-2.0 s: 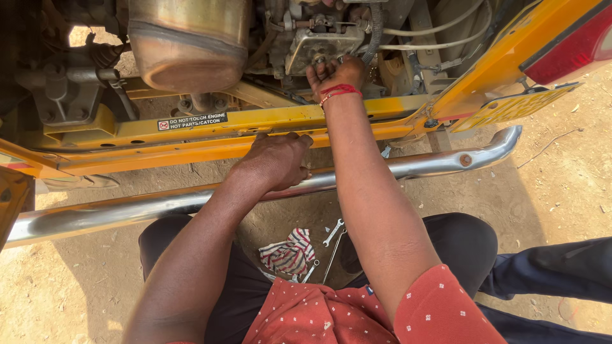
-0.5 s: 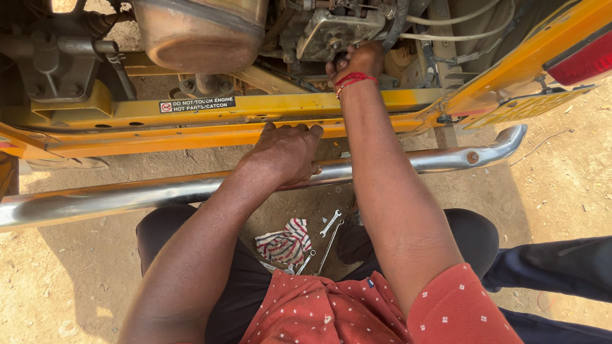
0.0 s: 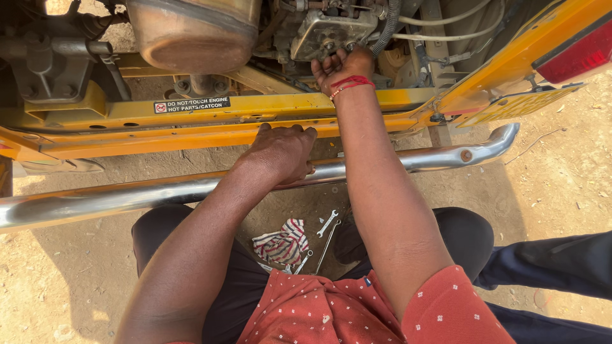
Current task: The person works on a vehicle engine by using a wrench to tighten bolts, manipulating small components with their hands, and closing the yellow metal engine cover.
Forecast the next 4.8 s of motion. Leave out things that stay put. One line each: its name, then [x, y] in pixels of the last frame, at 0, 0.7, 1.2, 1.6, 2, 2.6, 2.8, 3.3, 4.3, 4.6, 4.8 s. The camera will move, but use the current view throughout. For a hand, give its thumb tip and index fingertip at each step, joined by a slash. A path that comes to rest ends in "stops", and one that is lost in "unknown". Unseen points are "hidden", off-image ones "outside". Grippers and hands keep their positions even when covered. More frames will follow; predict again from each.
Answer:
right hand: [361, 48]/[340, 53] [365, 50]/[352, 45] [372, 46]/[351, 49] [367, 47]/[348, 54] [375, 47]/[350, 49] [362, 43]/[346, 49] [367, 43]/[352, 48] [367, 44]/[350, 48] [371, 47]/[357, 48] [366, 43]/[350, 48] [372, 43]/[351, 46]

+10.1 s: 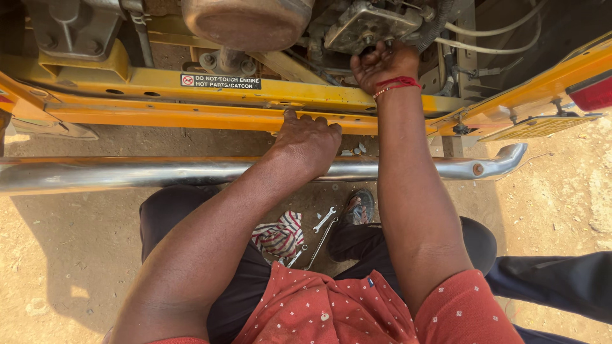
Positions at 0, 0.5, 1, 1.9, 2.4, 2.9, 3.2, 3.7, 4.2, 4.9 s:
left hand: [318, 150]/[327, 135] [319, 150]/[328, 135] [318, 151]/[326, 135] [316, 153]/[326, 137] [316, 154]/[325, 133] [316, 154]/[326, 133] [318, 155]/[326, 136] [320, 150]/[328, 133] [367, 49]/[349, 54] [360, 44]/[343, 55]
right hand: [399, 45]/[382, 48] [400, 41]/[385, 42] [397, 42]/[387, 39] [400, 40]/[387, 45] [398, 42]/[384, 45] [397, 41]/[383, 44] [400, 38]/[386, 40] [397, 41]/[395, 34] [372, 148]/[371, 150] [346, 221]/[348, 198]

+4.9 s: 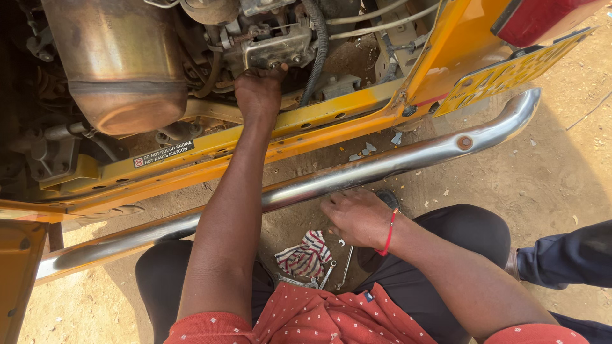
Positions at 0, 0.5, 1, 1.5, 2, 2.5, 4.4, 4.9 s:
right hand: [333, 233]/[331, 210] [339, 236]/[336, 213] [341, 239]/[336, 216] stops

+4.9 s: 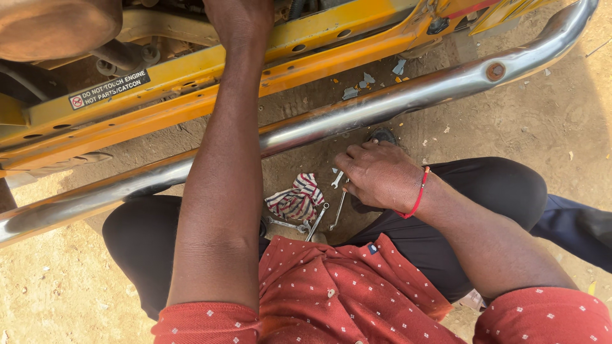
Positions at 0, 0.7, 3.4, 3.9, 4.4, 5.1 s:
small silver open-ended wrench: [338, 178] [338, 178] [354, 170] [351, 162] [347, 171] [347, 167]
right hand: [348, 190]/[343, 165] [348, 191]/[347, 166] [338, 177]/[348, 174] [344, 172]/[353, 167] [341, 175]/[350, 174] [344, 170]/[357, 163]

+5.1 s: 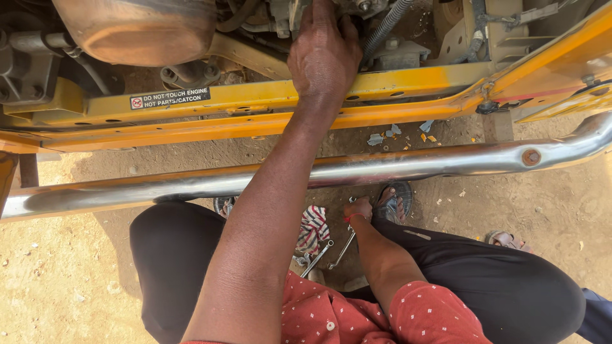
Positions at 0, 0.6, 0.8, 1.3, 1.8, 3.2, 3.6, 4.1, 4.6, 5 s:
small silver open-ended wrench: [352, 202] hidden hidden hidden hidden outside outside [364, 15] [330, 35] [321, 11]
left hand: [345, 18]/[331, 2] [344, 10]/[330, 15] outside/[336, 25] outside/[339, 27] [339, 7]/[332, 16] [286, 116]/[298, 56] [285, 115]/[296, 56] [324, 74]/[331, 46] [321, 55]/[329, 41] [303, 30]/[308, 12]
right hand: [348, 203]/[362, 200] [349, 202]/[357, 198] [348, 202]/[353, 199] [344, 206]/[350, 202] [328, 219]/[320, 214] outside [424, 12]/[439, 12] [341, 70]/[329, 61] [331, 165]/[319, 140] [354, 162]/[350, 143]

